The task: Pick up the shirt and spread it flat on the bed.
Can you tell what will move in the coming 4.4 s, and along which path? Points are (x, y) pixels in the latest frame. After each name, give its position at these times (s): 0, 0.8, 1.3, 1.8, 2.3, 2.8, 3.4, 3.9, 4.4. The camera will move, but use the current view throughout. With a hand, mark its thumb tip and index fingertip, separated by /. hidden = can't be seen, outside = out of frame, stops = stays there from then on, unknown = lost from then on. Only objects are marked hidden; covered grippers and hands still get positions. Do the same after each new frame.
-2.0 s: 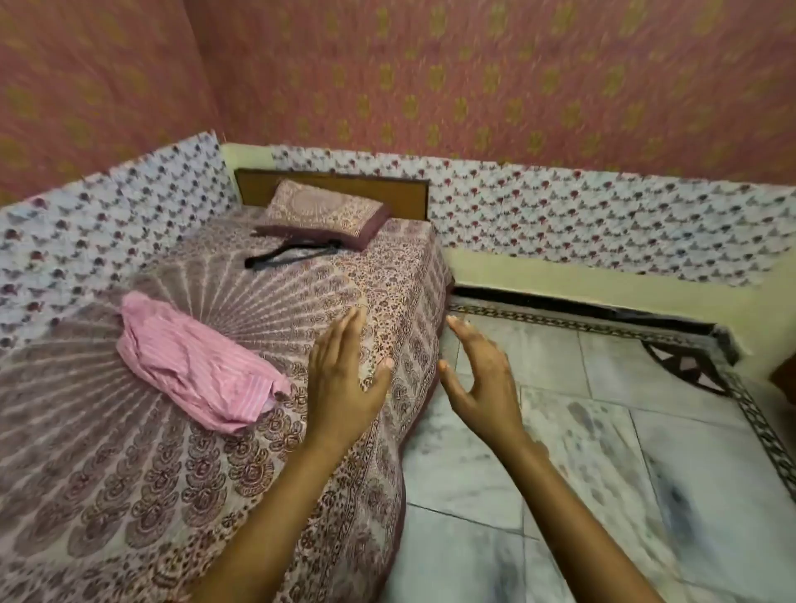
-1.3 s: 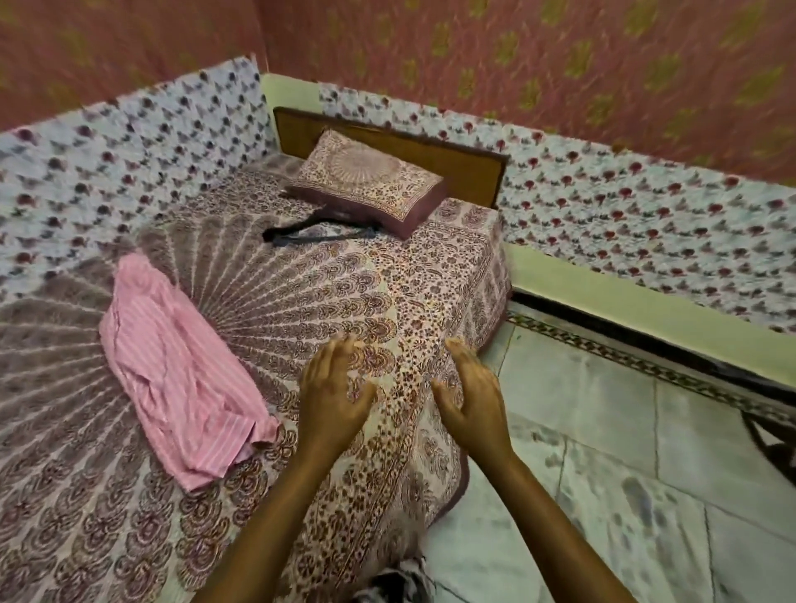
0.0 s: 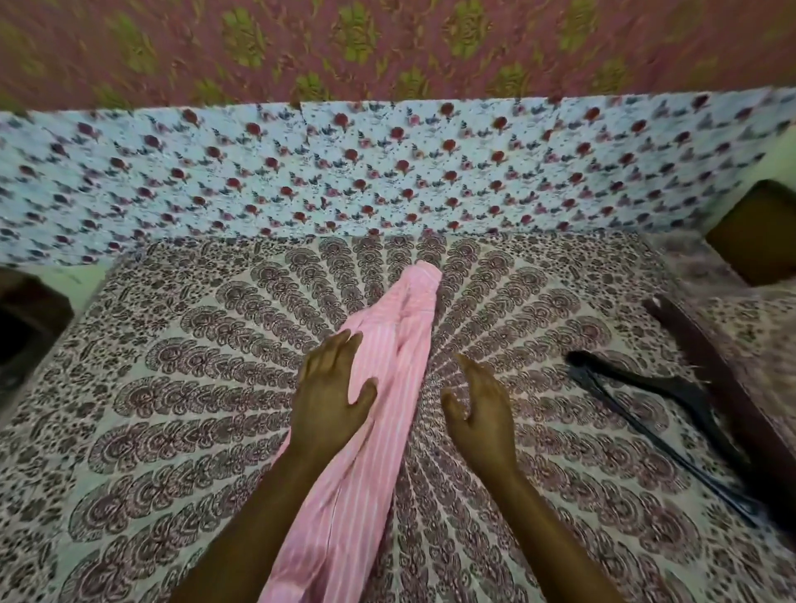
pink striped shirt: (367, 435) (373, 399) (402, 402) (414, 408) (417, 398) (411, 397) (424, 386) hidden hidden
left hand: (372, 375)/(357, 338) (360, 324)/(356, 314) (374, 319)/(371, 313) (432, 304)/(418, 299) (416, 291)/(419, 296) (410, 286)/(405, 291) (358, 229)/(356, 212) unknown
right hand: (445, 386)/(459, 353) (397, 325)/(404, 312) (498, 334)/(503, 327) (441, 319)/(453, 316) (438, 315)/(446, 320) (459, 308)/(462, 307) (532, 250)/(545, 245) unknown

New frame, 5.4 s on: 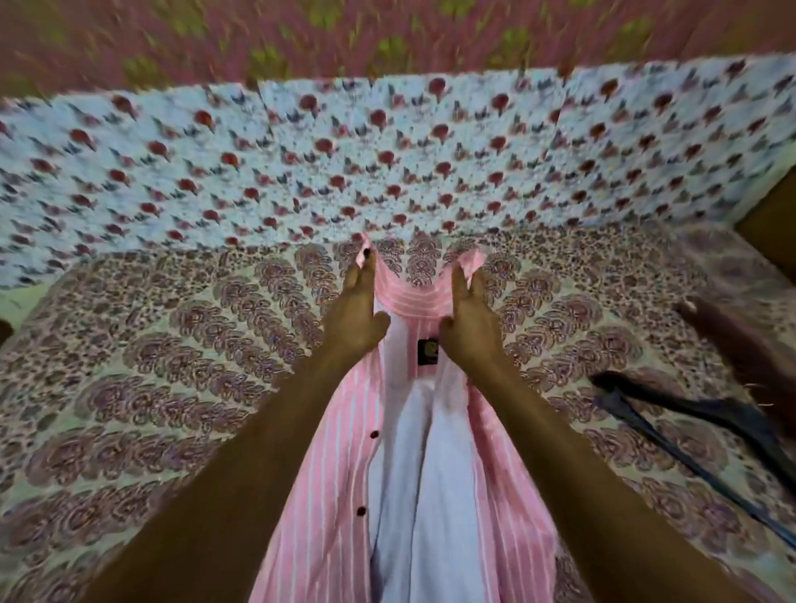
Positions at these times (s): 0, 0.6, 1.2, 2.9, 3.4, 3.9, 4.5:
pink striped shirt: (417, 460) (397, 496) (384, 543) (403, 552) (333, 598) outside outside
left hand: (381, 313)/(366, 248) (313, 405)/(322, 388) (236, 405)/(221, 407) unknown
right hand: (449, 325)/(459, 258) (385, 407)/(397, 399) (409, 417)/(409, 403) outside outside outside (130, 559)/(124, 562)

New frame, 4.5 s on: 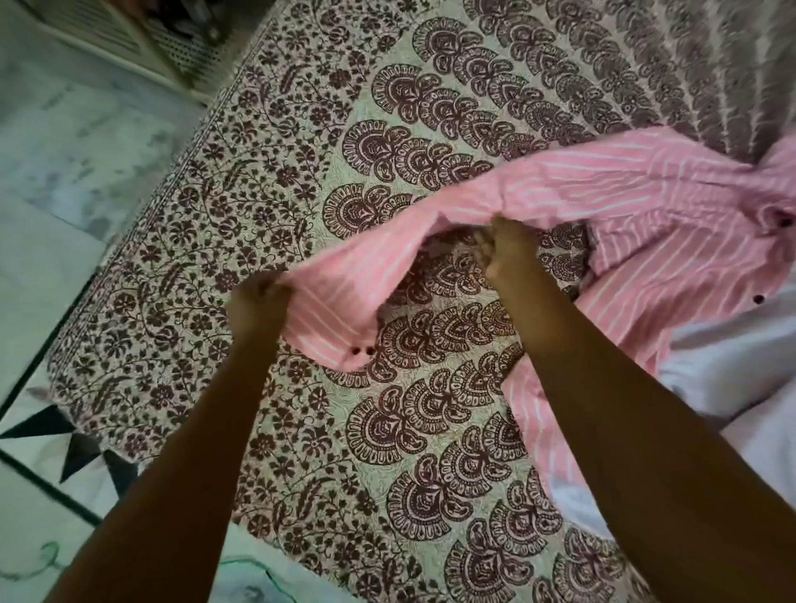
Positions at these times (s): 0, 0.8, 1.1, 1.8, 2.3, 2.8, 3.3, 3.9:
pink striped shirt: (672, 311) (719, 349) (712, 350) (711, 283) (682, 244) (661, 247) (693, 284) (728, 343)
left hand: (289, 283)/(287, 277) (352, 349)/(336, 327) (513, 219)/(501, 220) (681, 143)/(668, 144) (650, 36)/(637, 43) (611, 69)/(609, 62) (578, 264)/(557, 259) (581, 365)/(553, 346)
right hand: (491, 220)/(486, 219) (555, 291)/(544, 290) (703, 232)/(707, 230) (773, 172)/outside (782, 79)/(781, 87) outside (641, 296)/(662, 299) (685, 387)/(675, 401)

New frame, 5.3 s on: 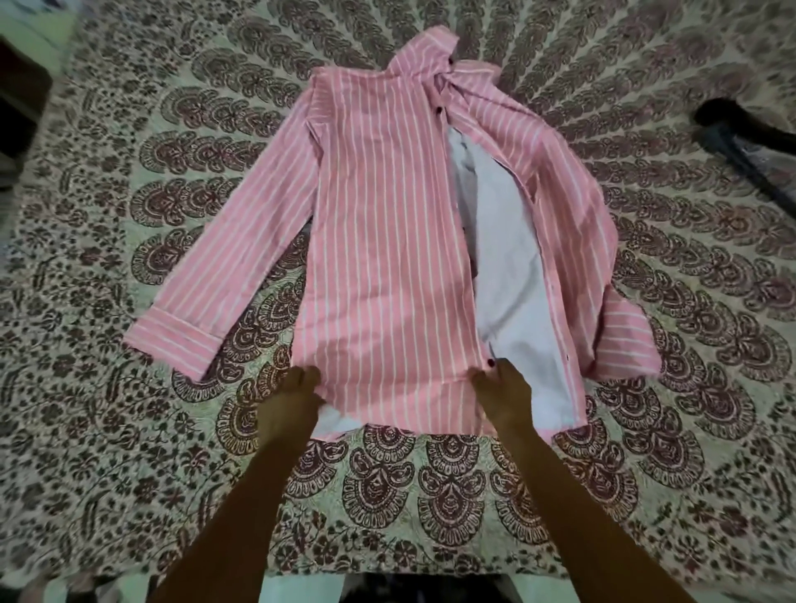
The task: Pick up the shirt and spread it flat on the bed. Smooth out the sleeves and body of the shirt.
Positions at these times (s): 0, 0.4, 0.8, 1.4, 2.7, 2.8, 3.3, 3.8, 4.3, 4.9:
pink striped shirt: (442, 255) (434, 253) (436, 248) (424, 252) (422, 248) (420, 249) (410, 253) (420, 247) (414, 250) (409, 265)
left hand: (311, 405)/(314, 383) (272, 419)/(284, 420) (323, 353)/(329, 349) (526, 274)/(516, 287) (499, 322)/(512, 324) (468, 317)/(484, 312) (434, 415)/(424, 402) (413, 374)/(407, 384) (423, 413)/(423, 399) (444, 274)/(433, 267)
right hand: (473, 363)/(482, 369) (451, 395)/(458, 409) (485, 353)/(493, 361) (594, 314)/(631, 315) (565, 346)/(580, 356) (592, 340)/(599, 351) (506, 430)/(553, 373) (650, 396)/(649, 405) (605, 412)/(601, 395) (601, 302)/(595, 303)

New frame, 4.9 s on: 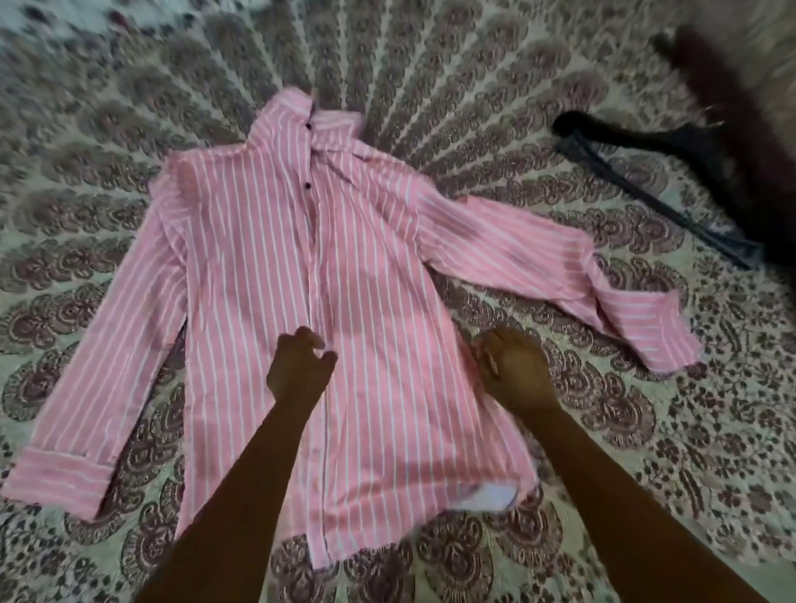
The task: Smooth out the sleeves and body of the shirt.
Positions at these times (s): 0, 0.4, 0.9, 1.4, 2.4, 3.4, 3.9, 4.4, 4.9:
pink striped shirt: (330, 317) (330, 317) (345, 267) (323, 267) (388, 245) (344, 301) (333, 318) (329, 338) (332, 338)
left hand: (331, 349)/(319, 343) (344, 168)/(356, 162) (384, 108)/(376, 103) (445, 229)/(450, 213) (500, 257)/(485, 239) (444, 332)/(435, 317) (386, 533)/(383, 483) (350, 538)/(352, 527) (354, 541)/(354, 539)
right hand: (481, 352)/(481, 349) (460, 195)/(464, 188) (485, 132)/(486, 128) (520, 235)/(534, 221) (724, 342)/(736, 358) (583, 382)/(608, 368) (485, 493)/(483, 464) (531, 485)/(529, 458) (546, 525)/(539, 509)

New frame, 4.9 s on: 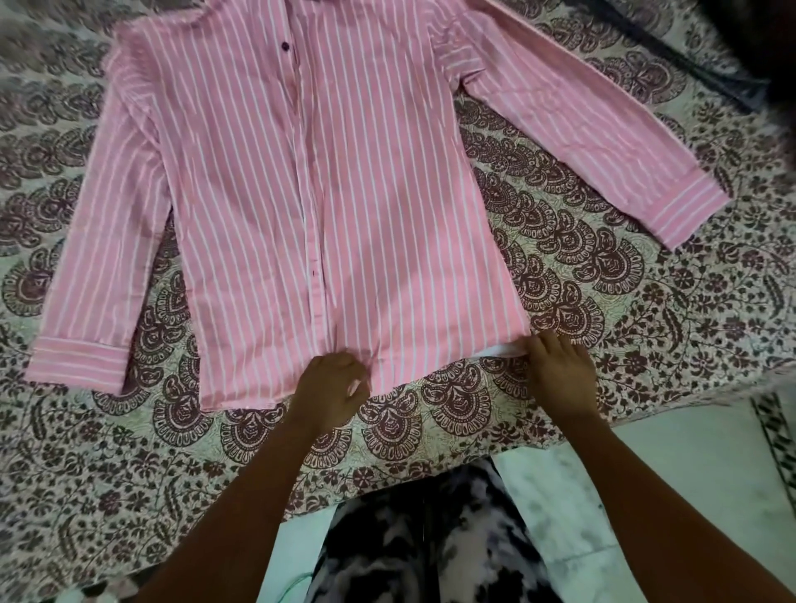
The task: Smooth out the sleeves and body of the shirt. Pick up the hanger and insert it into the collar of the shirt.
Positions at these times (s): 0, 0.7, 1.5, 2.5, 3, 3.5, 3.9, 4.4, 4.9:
pink striped shirt: (323, 199) (323, 197) (320, 161) (301, 92) (304, 107) (332, 75) stops
black clothes hanger: (684, 50) (684, 50) (684, 50) (684, 50) (684, 50) (684, 50) (684, 50) (679, 10) (657, 8)
left hand: (364, 385)/(364, 388) (349, 376)/(353, 352) (266, 61)/(275, 66) (254, 8)/(254, 5) (270, 52)/(275, 44) (322, 1)/outside outside outside outside
right hand: (539, 361)/(532, 350) (505, 381)/(487, 357) (346, 46)/(342, 53) (289, 12)/(307, 19) (308, 56)/(304, 48) outside (600, 1)/outside (674, 74)/(719, 41) (670, 77)/(705, 51)

